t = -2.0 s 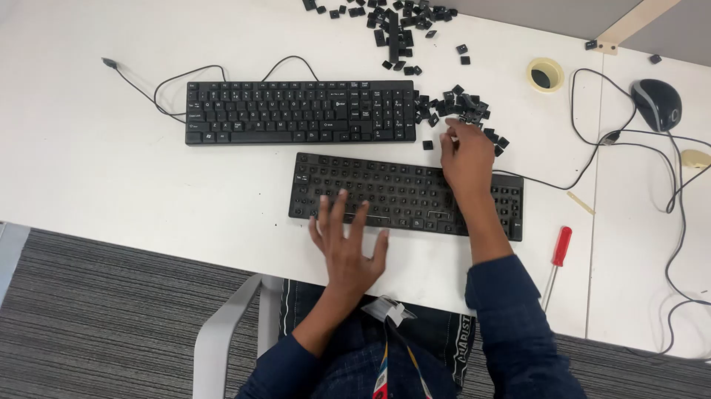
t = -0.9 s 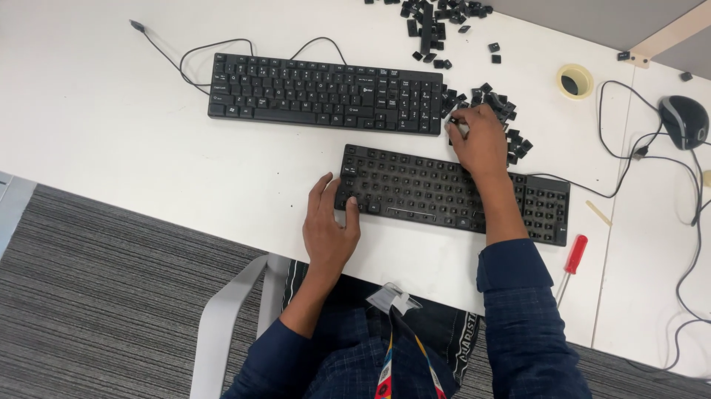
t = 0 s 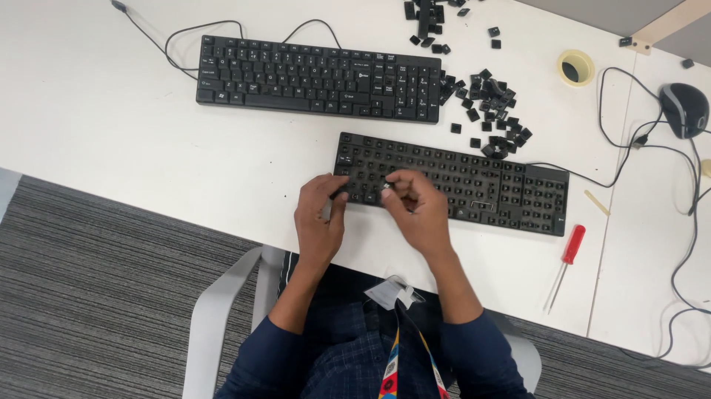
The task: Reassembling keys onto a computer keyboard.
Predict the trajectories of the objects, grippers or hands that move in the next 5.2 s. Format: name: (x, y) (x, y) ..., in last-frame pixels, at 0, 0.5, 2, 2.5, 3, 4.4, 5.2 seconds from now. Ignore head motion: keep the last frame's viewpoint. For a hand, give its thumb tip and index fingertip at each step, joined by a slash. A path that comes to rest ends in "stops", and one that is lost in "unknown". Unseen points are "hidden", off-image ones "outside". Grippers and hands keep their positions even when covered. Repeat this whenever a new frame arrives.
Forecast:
black Windows-logo keycap: (387, 186) (359, 199) (368, 203) (368, 202) (368, 202) (361, 208) (360, 203)
left hand: (344, 195)/(343, 179) (346, 202)/(346, 183) (360, 213)/(361, 196) (359, 214)/(362, 196) (361, 213)/(362, 197) (354, 218)/(353, 196) (355, 211)/(357, 197)
right hand: (386, 191)/(389, 180) (358, 208)/(363, 192) (375, 214)/(374, 198) (372, 212)/(374, 199) (372, 211)/(375, 198) (367, 218)/(368, 204) (364, 212)/(362, 199)

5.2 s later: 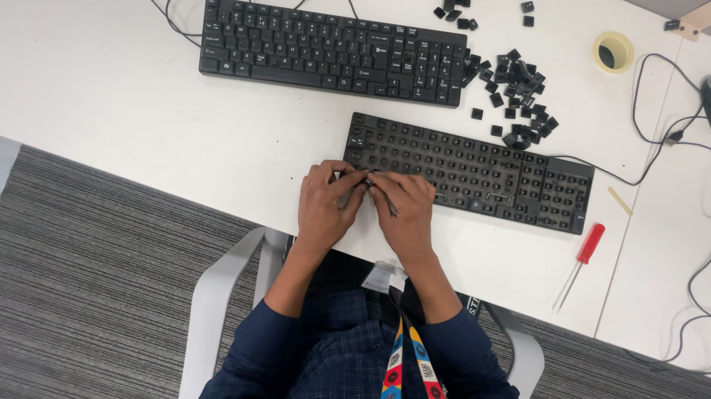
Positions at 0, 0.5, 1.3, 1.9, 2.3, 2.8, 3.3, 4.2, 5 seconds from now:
black Windows-logo keycap: (369, 180) (369, 181) (368, 179) (369, 182) (368, 180) (366, 179) (374, 180) (398, 177) (396, 176)
left hand: (363, 188)/(366, 173) (361, 190)/(367, 174) (362, 188)/(366, 175) (356, 187)/(366, 174) (361, 187)/(364, 171) (360, 182)/(361, 166) (367, 187)/(373, 168) (390, 182)/(391, 167) (386, 181)/(386, 166)
right hand: (372, 189)/(371, 175) (371, 190)/(373, 172) (371, 188)/(381, 163) (375, 185)/(381, 163) (368, 190)/(377, 166) (369, 191)/(375, 171) (377, 190)/(387, 175) (400, 187)/(401, 169) (407, 219)/(399, 197)

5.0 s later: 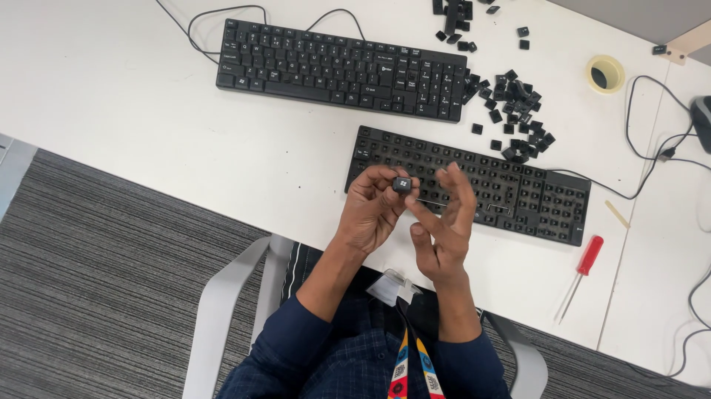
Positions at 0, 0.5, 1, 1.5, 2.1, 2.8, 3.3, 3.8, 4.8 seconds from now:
black Windows-logo keycap: (402, 185) (393, 187) (379, 183) (373, 189) stops
left hand: (393, 190)/(392, 176) (383, 193)/(384, 178) (356, 187)/(359, 169) (364, 196)/(366, 183) (366, 197)/(366, 183) (370, 200)/(374, 192) stops
right hand: (412, 225)/(405, 205) (396, 200)/(405, 179) (384, 195)/(385, 179) (376, 201)/(377, 184) (377, 202)/(378, 186) (380, 191)/(379, 181) (380, 192)/(381, 186) (380, 189)/(383, 185) (404, 193)/(408, 186)

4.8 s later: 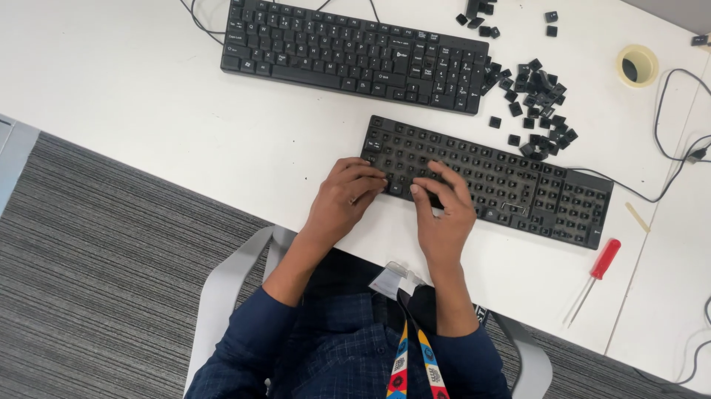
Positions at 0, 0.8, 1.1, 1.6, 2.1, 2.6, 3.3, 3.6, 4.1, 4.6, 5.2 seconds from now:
small black keycap: hidden hidden hidden hidden hidden hidden hidden hidden hidden (524, 148) (482, 149)
left hand: (378, 190)/(382, 180) (374, 189)/(378, 180) (377, 185)/(380, 178) (378, 182)/(379, 174) (372, 182)/(377, 172) (372, 183)/(377, 171) (372, 184)/(377, 175) (356, 198)/(373, 178) (367, 205)/(381, 179) (367, 205)/(378, 180) (377, 189)/(377, 171)
right hand: (413, 187)/(418, 179) (416, 194)/(421, 188) (416, 194)/(420, 187) (406, 194)/(408, 183) (388, 187)/(386, 177) (384, 186)/(386, 176) (384, 188)/(384, 177) (417, 201)/(403, 182) (447, 219)/(435, 198) (530, 151)/(528, 137) (488, 148)/(482, 136)

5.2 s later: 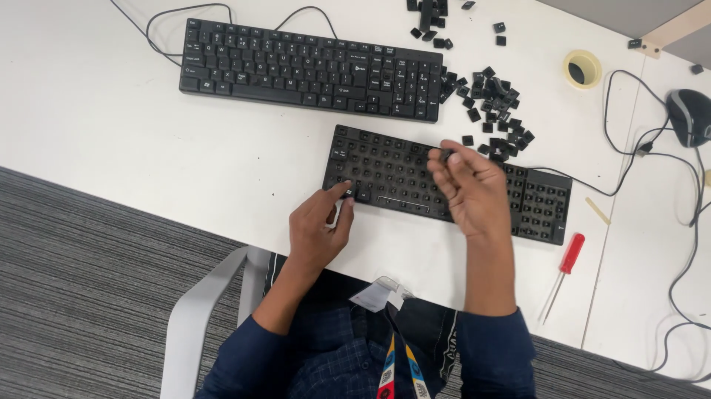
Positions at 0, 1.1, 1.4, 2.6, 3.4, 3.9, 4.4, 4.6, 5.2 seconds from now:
small black keycap: (447, 155) (390, 202) (390, 203) (393, 205) (393, 205) (379, 191) (366, 169) (403, 187) (488, 111)
left hand: (351, 200)/(349, 183) (382, 206)/(382, 193) (385, 209)/(383, 196) (386, 208)/(386, 200) (387, 208)/(387, 198) (375, 197)/(374, 186) (369, 177)/(362, 165) (402, 198)/(399, 186) (339, 175)/(325, 155)
right hand: (452, 154)/(446, 142) (390, 213)/(397, 196) (389, 213)/(397, 196) (390, 214)/(396, 197) (389, 216)/(396, 199) (393, 212)/(400, 197) (417, 205)/(425, 190) (406, 201)/(409, 179) (486, 121)/(489, 101)

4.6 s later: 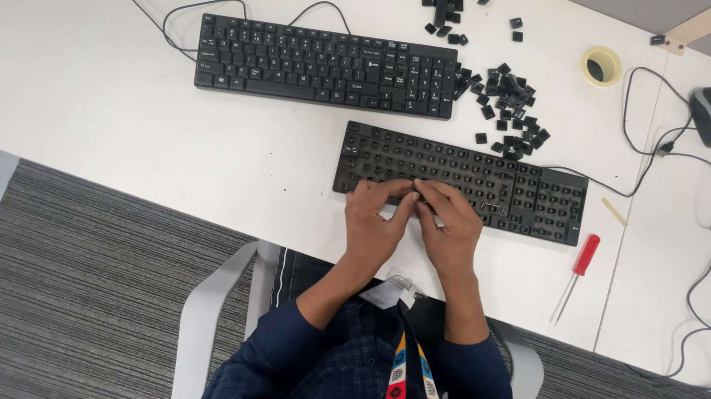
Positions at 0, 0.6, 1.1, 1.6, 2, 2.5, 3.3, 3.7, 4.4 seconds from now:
small black keycap: (416, 187) (503, 114) hidden hidden hidden hidden hidden hidden hidden
long black space bar: (441, 12) (441, 12) (441, 12) outside outside outside stops
handful of black keycaps: hidden hidden hidden outside outside outside outside outside (470, 224)
left hand: (414, 198)/(411, 186) (352, 174)/(338, 154) (351, 171)/(339, 153) (348, 164)/(338, 148) (347, 162)/(336, 145) (348, 165)/(338, 148) (346, 168)/(334, 149) (345, 170)/(335, 154) (393, 207)/(379, 166)
right hand: (418, 201)/(422, 179) (501, 124)/(504, 103) (460, 46)/(468, 14) (435, 10)/outside outside outside outside outside (500, 192)/(482, 199)

